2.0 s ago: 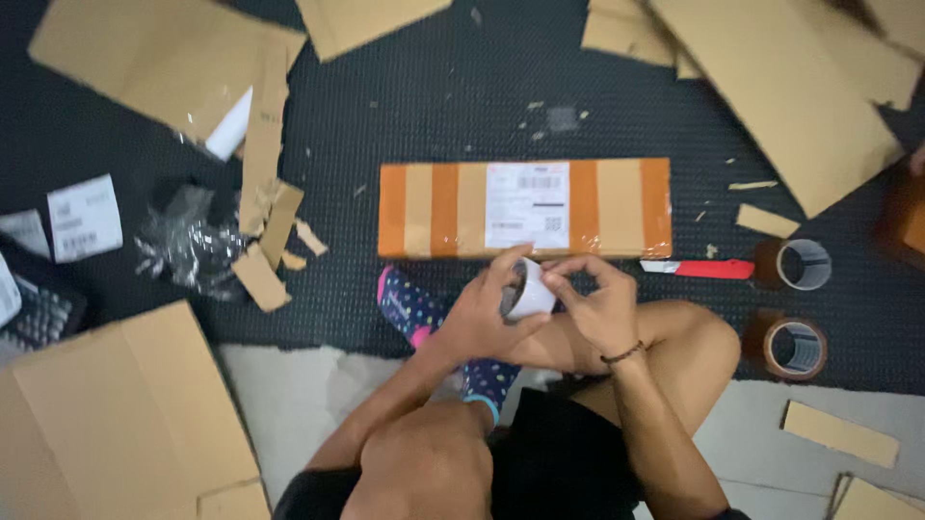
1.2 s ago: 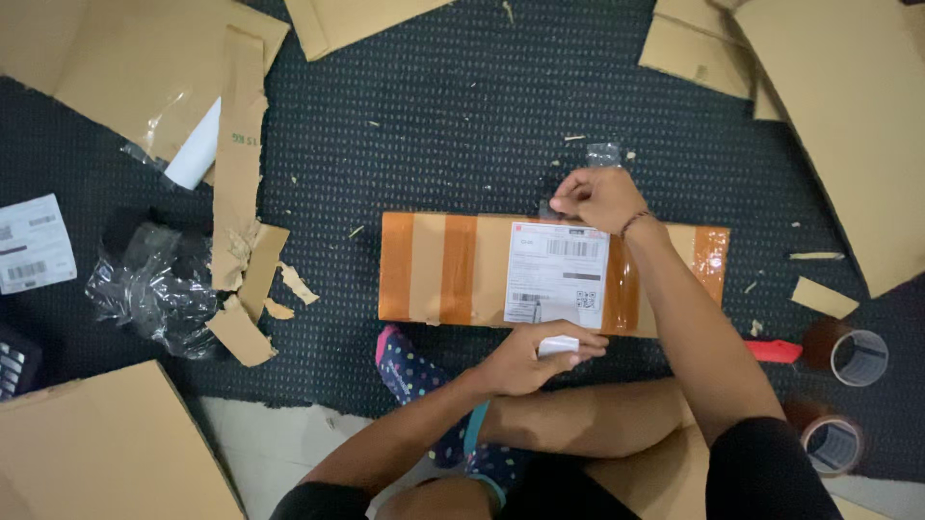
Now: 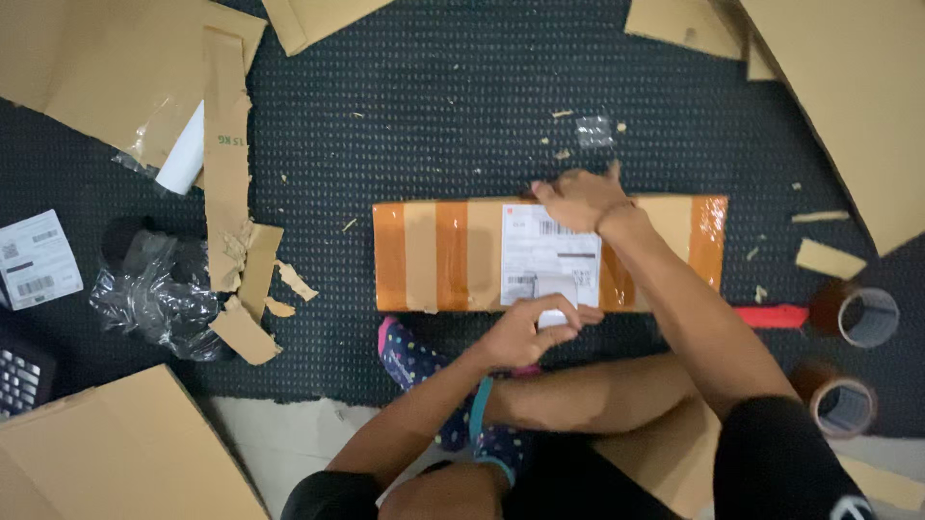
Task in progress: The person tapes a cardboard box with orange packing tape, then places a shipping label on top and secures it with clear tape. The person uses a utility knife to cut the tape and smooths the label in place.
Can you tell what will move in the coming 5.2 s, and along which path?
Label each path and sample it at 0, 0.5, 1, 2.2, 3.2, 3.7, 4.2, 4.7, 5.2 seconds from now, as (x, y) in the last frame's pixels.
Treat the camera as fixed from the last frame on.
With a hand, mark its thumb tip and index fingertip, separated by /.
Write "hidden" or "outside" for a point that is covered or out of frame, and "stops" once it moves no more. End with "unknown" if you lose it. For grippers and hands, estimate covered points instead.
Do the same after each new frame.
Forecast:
long cardboard box with orange tape stripes and label: (549, 254) (549, 254) (549, 254) (549, 254) (549, 254) (549, 254) (549, 243) (566, 257) (571, 266)
clear tape roll with white core: (554, 313) (552, 312) (550, 312) (556, 305) (553, 337) (552, 344) (553, 339) (567, 331) (573, 317)
left hand: (572, 333)/(576, 328) (554, 335)/(538, 286) (519, 328)/(524, 236) (520, 322)/(530, 236) (526, 317)/(531, 230) (523, 321)/(528, 222) (522, 302)/(536, 195) (538, 291)/(568, 227) (576, 354)/(550, 302)
right hand: (538, 184)/(541, 200) (546, 307)/(584, 303) (542, 305)/(549, 295) (553, 300)/(549, 296) (553, 315)/(543, 316) (551, 317)/(540, 322) (548, 314)/(538, 318) (571, 309)/(556, 302) (585, 297)/(565, 293)

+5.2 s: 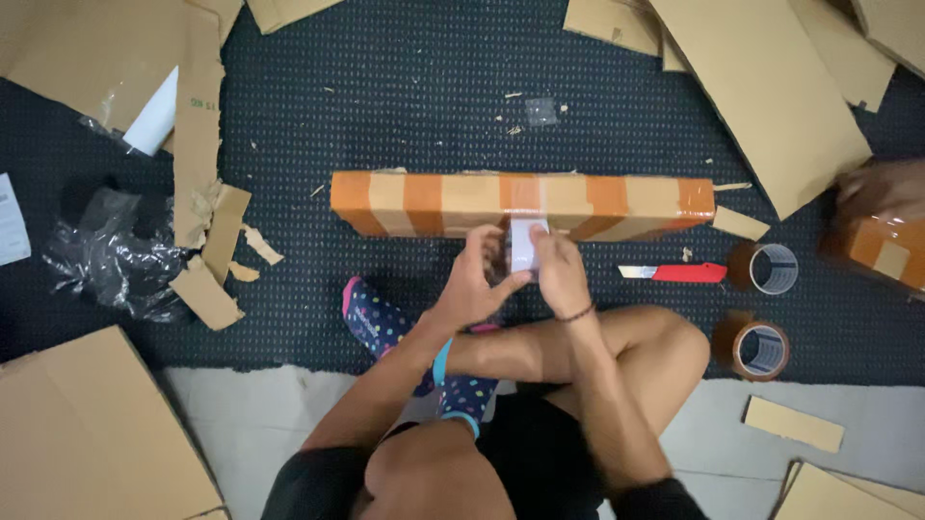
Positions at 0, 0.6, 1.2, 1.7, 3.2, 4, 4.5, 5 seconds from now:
long cardboard box with orange tape stripes and label: (522, 202) (524, 214) (516, 247) (516, 247) (516, 247) (507, 167) (483, 121) (439, 106)
clear tape roll with white core: (525, 246) (515, 284) (488, 296) (494, 301) (494, 313) (463, 335) (440, 306) (411, 283)
red utility knife: (676, 272) (676, 272) (676, 272) (697, 283) (600, 285) (732, 289) stops
left hand: (528, 275)/(504, 230) (526, 251)/(525, 241) (503, 241)/(511, 259) (492, 252)/(508, 266) (517, 285)/(519, 261) (485, 304)/(482, 301) (432, 270)/(442, 269) (416, 252)/(424, 253)
right hand: (535, 227)/(518, 231) (515, 232)/(529, 208) (615, 299)/(628, 299) (730, 298)/(726, 282) (618, 318)/(620, 303) (483, 213)/(501, 140) (440, 94)/(450, 57) (416, 88)/(428, 49)

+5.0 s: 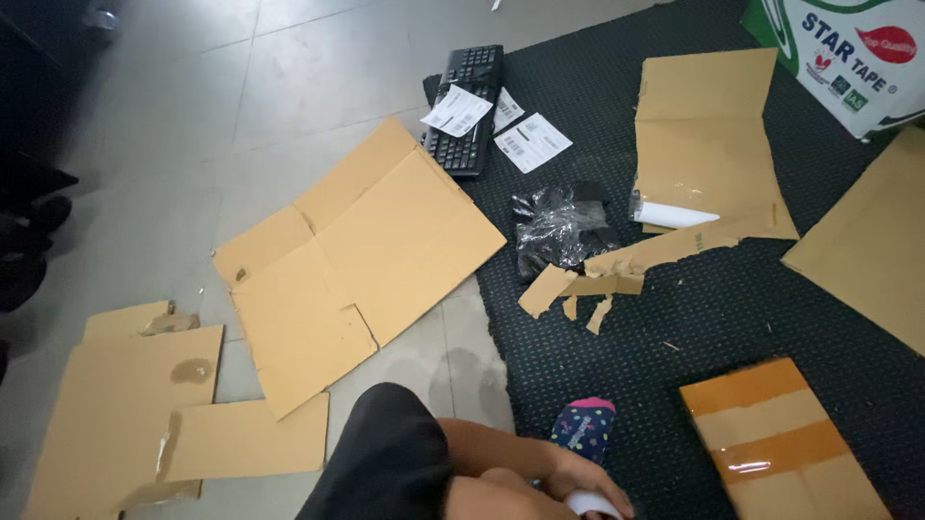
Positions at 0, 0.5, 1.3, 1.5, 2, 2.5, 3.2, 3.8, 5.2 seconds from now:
long cardboard box with orange tape stripes and label: (802, 491) outside outside outside outside outside stops
clear tape roll with white core: (594, 510) outside outside outside outside outside outside outside outside
left hand: (631, 509)/outside outside outside outside outside outside outside outside outside
right hand: (815, 468)/(867, 469) outside outside outside outside outside outside outside outside

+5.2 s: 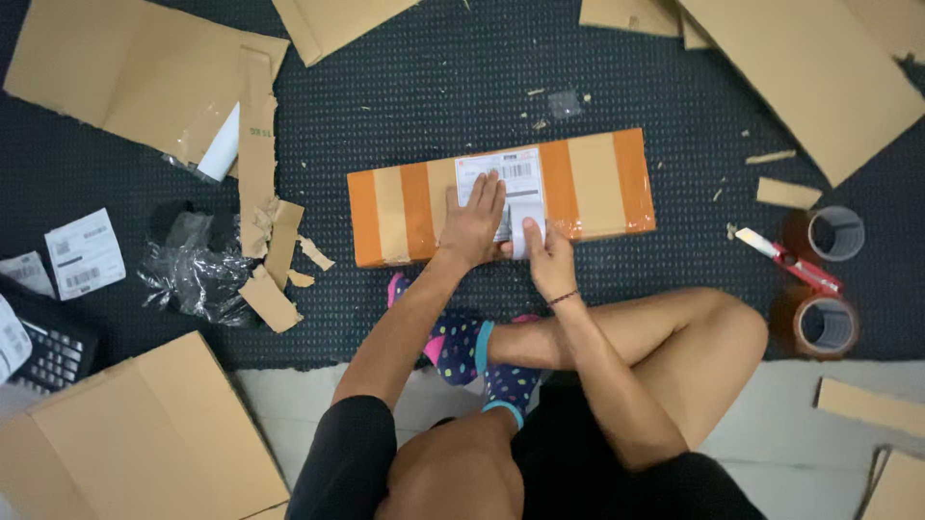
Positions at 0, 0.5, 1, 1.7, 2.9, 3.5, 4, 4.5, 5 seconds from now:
long cardboard box with orange tape stripes and label: (502, 198) (505, 191) (505, 186) (512, 183) (528, 186) (515, 226) (506, 251) (523, 231) (525, 222)
clear tape roll with white core: (526, 231) (533, 239) (533, 256) (526, 242) (548, 265) (524, 293) (514, 320) (532, 300) (532, 287)
red utility knife: (792, 263) (792, 263) (792, 263) (792, 263) (792, 263) (792, 263) (774, 283) (710, 300) (600, 268)
left hand: (508, 249)/(504, 175) (501, 245)/(503, 170) (498, 235)/(502, 159) (507, 223)/(528, 162) (555, 228)/(549, 216) (536, 248)/(546, 260) (527, 288)/(537, 297) (540, 274)/(543, 263) (547, 266)/(547, 254)
right hand: (524, 210)/(516, 215) (531, 220)/(524, 226) (533, 230)/(524, 241) (533, 212)/(522, 224) (547, 209)/(553, 181) (701, 228)/(701, 229) (762, 268)/(779, 261) (713, 327)/(713, 288) (597, 290)/(620, 281)

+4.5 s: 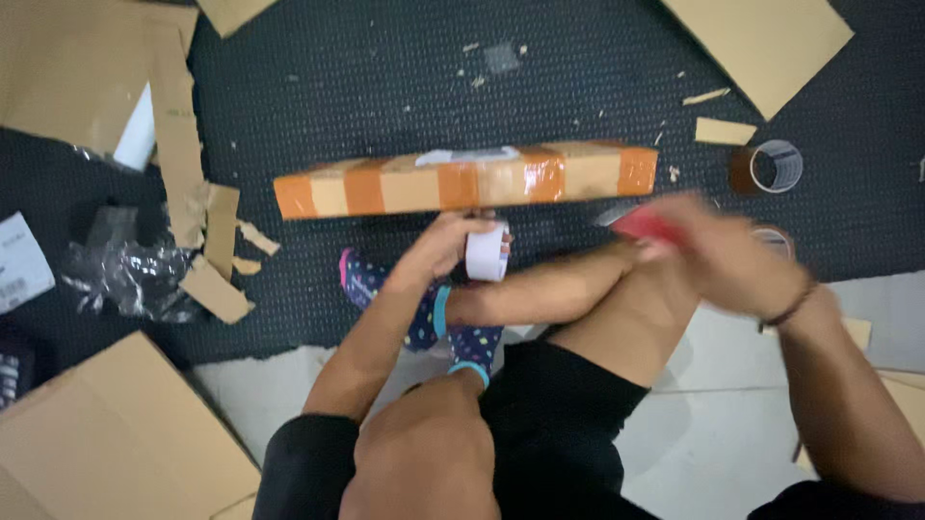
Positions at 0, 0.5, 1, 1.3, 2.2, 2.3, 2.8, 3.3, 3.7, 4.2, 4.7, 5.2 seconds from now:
long cardboard box with orange tape stripes and label: (467, 179) (466, 168) (466, 168) (469, 175) (459, 148) stops
clear tape roll with white core: (487, 251) (486, 239) (474, 251) (462, 258) (458, 324) (461, 327) (465, 325) (460, 266) (494, 182) (503, 213) (504, 198) (502, 206)
red utility knife: (653, 227) (548, 210) (588, 209) (488, 189) (479, 199) (491, 171) (477, 87) (615, 82) (689, 125) stops
left hand: (491, 224)/(494, 213) (497, 215)/(499, 204) (495, 224)/(494, 223) (485, 237)/(482, 234) (458, 301)/(458, 296) (457, 299)/(460, 294) (464, 299)/(465, 298) (451, 247)/(457, 240) (503, 186)/(494, 151) (521, 220)/(532, 203) (517, 204)/(526, 195) (516, 218)/(525, 202)
right hand: (655, 250)/(652, 211) (545, 230)/(568, 219) (563, 244)/(577, 210) (481, 207)/(481, 141) (481, 198)/(471, 171) (480, 172)/(477, 145) (464, 104)/(492, 96) (588, 91)/(611, 75) (503, 169)/(509, 148) (489, 83)/(497, 82) (496, 96)/(507, 81) (479, 84)/(487, 109)

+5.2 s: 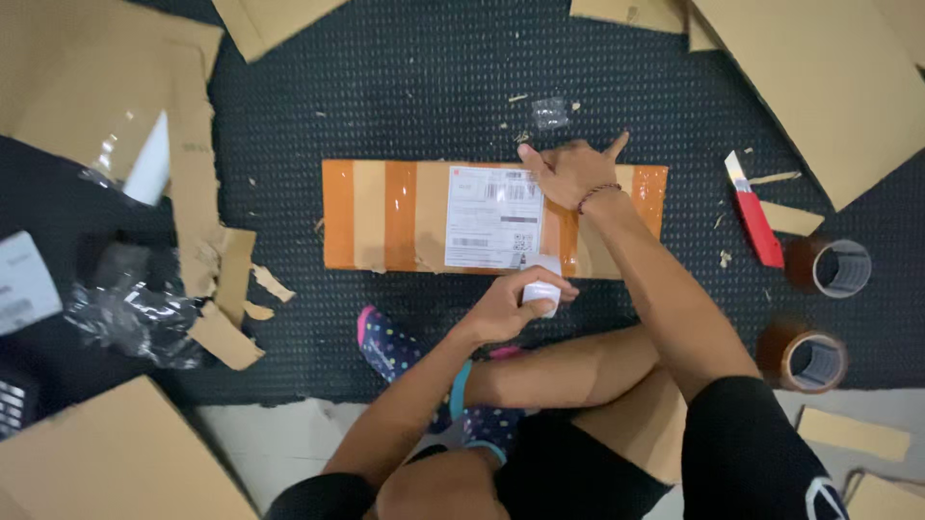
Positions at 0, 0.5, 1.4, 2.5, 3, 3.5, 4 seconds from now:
long cardboard box with orange tape stripes and label: (493, 218) (493, 218) (493, 198) (484, 272) (484, 245) (486, 240) (475, 241)
clear tape roll with white core: (541, 287) (535, 281) (550, 282) (544, 328) (547, 294) (535, 313) (526, 317)
left hand: (556, 304)/(567, 286) (525, 309)/(525, 242) (505, 250)/(511, 156) (518, 276)/(542, 248) (553, 307)/(526, 269) (542, 284)/(529, 265) (535, 265)/(544, 275)
right hand: (528, 148)/(532, 167) (532, 277)/(555, 275) (557, 265)/(547, 269) (551, 293)/(539, 297) (548, 260)/(560, 270) (531, 267)/(538, 230) (676, 213)/(677, 207)

